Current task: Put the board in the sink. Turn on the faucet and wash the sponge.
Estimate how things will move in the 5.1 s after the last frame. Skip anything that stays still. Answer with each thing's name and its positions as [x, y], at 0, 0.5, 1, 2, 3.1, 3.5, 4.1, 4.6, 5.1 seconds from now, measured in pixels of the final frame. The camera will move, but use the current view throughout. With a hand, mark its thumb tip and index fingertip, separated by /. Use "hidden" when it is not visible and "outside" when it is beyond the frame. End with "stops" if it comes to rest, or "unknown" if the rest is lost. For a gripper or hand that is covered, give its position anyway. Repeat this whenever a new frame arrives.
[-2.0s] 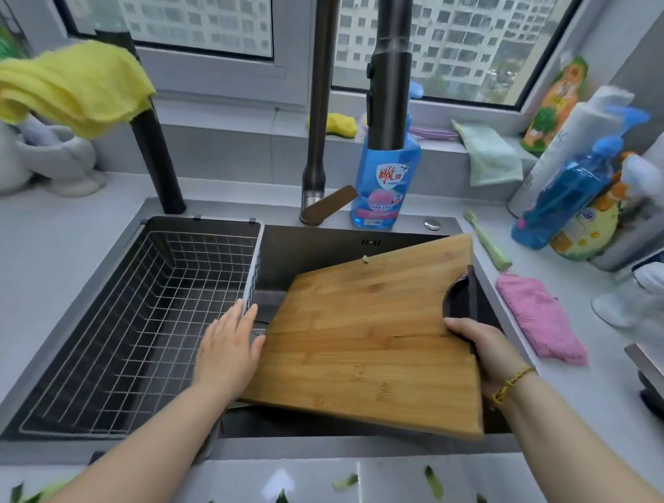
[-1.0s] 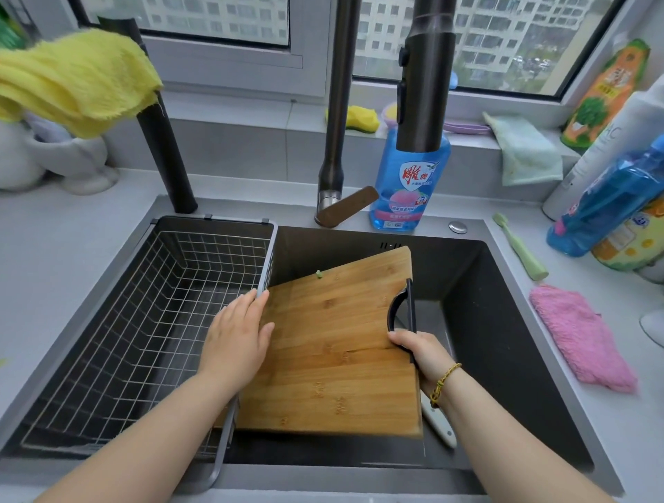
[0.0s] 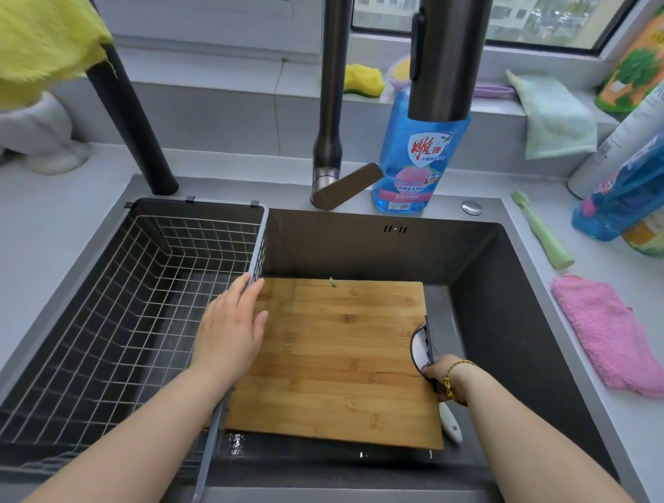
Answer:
yellow and green sponge: [359, 80] [359, 80] [359, 80] [359, 80] [359, 80] [359, 80] [359, 80] [359, 80] [372, 79]
left hand: [263, 306]/[258, 273] [262, 307]/[257, 275] [263, 304]/[258, 271] [263, 291]/[258, 260] [264, 289]/[260, 257] [268, 288]/[262, 256] [263, 234]/[268, 220] [302, 89]/[310, 81] [324, 62]/[325, 67]
right hand: [427, 373]/[428, 380] [429, 380]/[426, 379] [405, 213]/[405, 200] [364, 171]/[364, 167] [366, 172]/[363, 170] [367, 173]/[363, 166] [376, 176]/[369, 173] [408, 191]/[410, 182] [435, 225]/[424, 217]

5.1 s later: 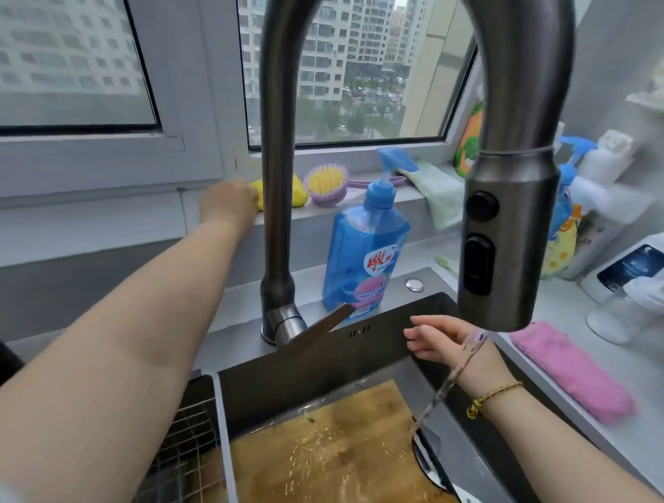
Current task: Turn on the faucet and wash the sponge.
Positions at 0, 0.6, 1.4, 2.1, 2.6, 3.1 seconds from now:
yellow and green sponge: [290, 193] [189, 238] [397, 405] [373, 439] [394, 427] [393, 438]
left hand: [242, 193]/[241, 194] [136, 289]/[131, 288] [437, 417]/[373, 372] [361, 397]/[366, 403] [375, 388]/[397, 409] [372, 387]/[405, 417]
right hand: [418, 332]/[408, 330] [447, 336]/[436, 339] [419, 416]/[412, 354] [381, 412]/[371, 412] [408, 385]/[385, 415] [402, 387]/[401, 425]

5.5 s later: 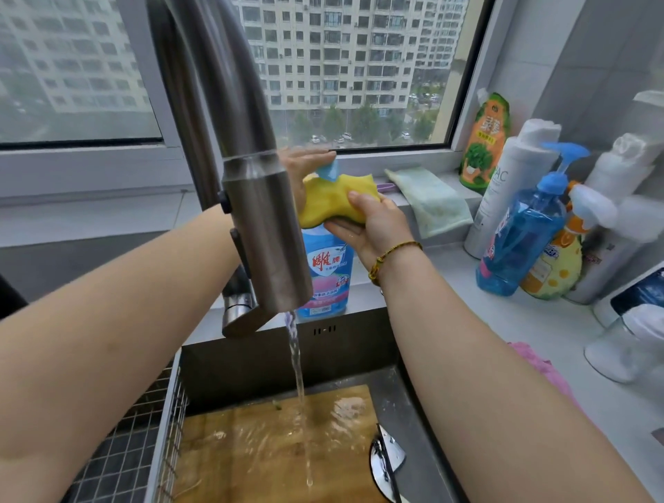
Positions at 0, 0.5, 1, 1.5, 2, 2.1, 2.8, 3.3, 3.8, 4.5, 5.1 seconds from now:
yellow and green sponge: [337, 199] [340, 200] [367, 230] [429, 434] outside outside outside outside hidden hidden hidden
right hand: [344, 194]/[350, 192] [344, 199]/[350, 190] [379, 227]/[385, 213] [463, 424]/[440, 392] outside outside [351, 478]/outside [350, 422]/[327, 449] [313, 437]/outside [294, 450]/outside [307, 449]/outside

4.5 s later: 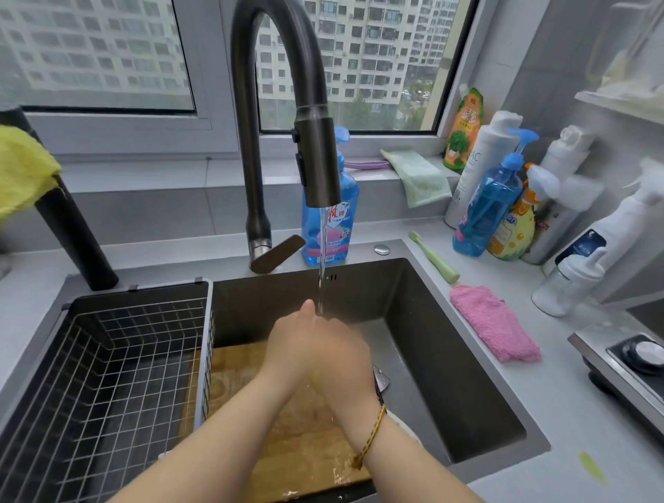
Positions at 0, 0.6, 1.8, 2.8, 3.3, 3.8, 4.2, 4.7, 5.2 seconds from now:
wooden cutting board: [293, 423] [293, 423] [293, 423] [293, 423] [293, 423] [293, 423] [293, 399] [300, 396] [312, 394]
yellow and green sponge: hidden hidden [375, 331] [394, 346] [443, 367] [466, 370] [459, 368] [466, 372] [477, 389]
faucet lever handle: [277, 254] [277, 254] [277, 254] [288, 245] [279, 253] stops
left hand: [306, 294]/[322, 329] [309, 303]/[326, 335] [288, 270]/[298, 290] [285, 239]/[296, 248] [348, 385]/[359, 393] [395, 381]/[376, 375] [383, 385]/[377, 387] [382, 358]/[379, 367] [365, 345]/[364, 352]
right hand: [319, 315]/[318, 353] [326, 321]/[324, 355] [400, 297]/[384, 312] [415, 313]/[402, 333] [468, 336]/[449, 349] [489, 342]/[478, 349] [481, 341]/[471, 342] [490, 345]/[479, 350] [495, 356]/[486, 366]

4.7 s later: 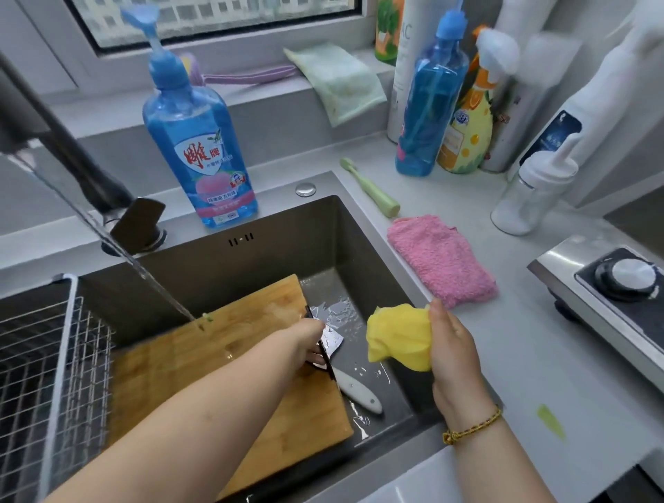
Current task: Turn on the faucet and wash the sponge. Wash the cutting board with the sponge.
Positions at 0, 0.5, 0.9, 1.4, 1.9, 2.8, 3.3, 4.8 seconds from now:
wooden cutting board: [218, 389] [217, 393] [160, 400] [9, 435] outside outside outside outside
yellow and green sponge: [400, 336] [411, 359] [399, 373] [357, 393] outside outside outside outside
left hand: [319, 323]/[320, 331] [281, 319]/[282, 327] [161, 302]/[167, 312] outside outside outside outside outside
right hand: [431, 296]/[414, 306] [433, 311]/[420, 328] [419, 327]/[411, 346] [376, 336]/[370, 358] [116, 419]/[93, 490] outside outside outside

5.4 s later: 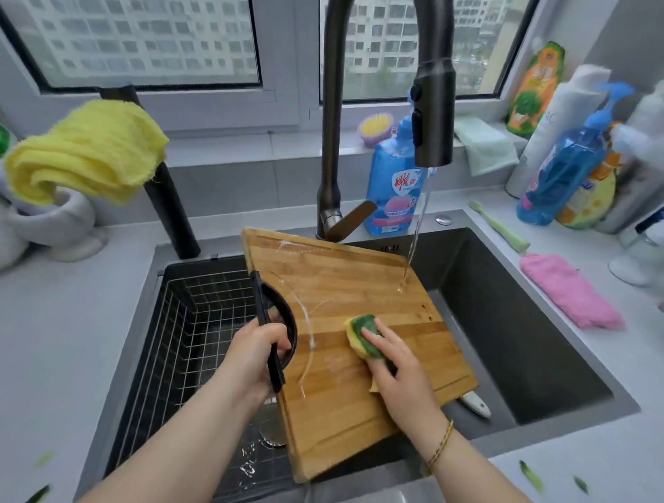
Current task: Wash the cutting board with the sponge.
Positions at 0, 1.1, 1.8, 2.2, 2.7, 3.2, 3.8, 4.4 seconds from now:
wooden cutting board: [353, 337] [435, 321] [425, 324] [428, 317] [425, 307] [427, 305] [426, 302] [425, 308]
yellow and green sponge: [365, 339] [442, 261] [428, 301] [444, 319] [450, 308] [462, 262] [465, 286] [518, 316]
left hand: [286, 351]/[297, 324] [397, 320]/[402, 283] [378, 319]/[395, 288] [380, 310]/[400, 281] [380, 309]/[400, 271] [391, 304]/[394, 272] [396, 304]/[400, 268] [378, 295]/[402, 258]
right hand: [360, 347]/[349, 320] [444, 264]/[439, 248] [425, 309]/[421, 282] [441, 326]/[440, 301] [448, 316]/[445, 294] [465, 265]/[461, 254] [464, 290]/[464, 277] [517, 302]/[510, 297]

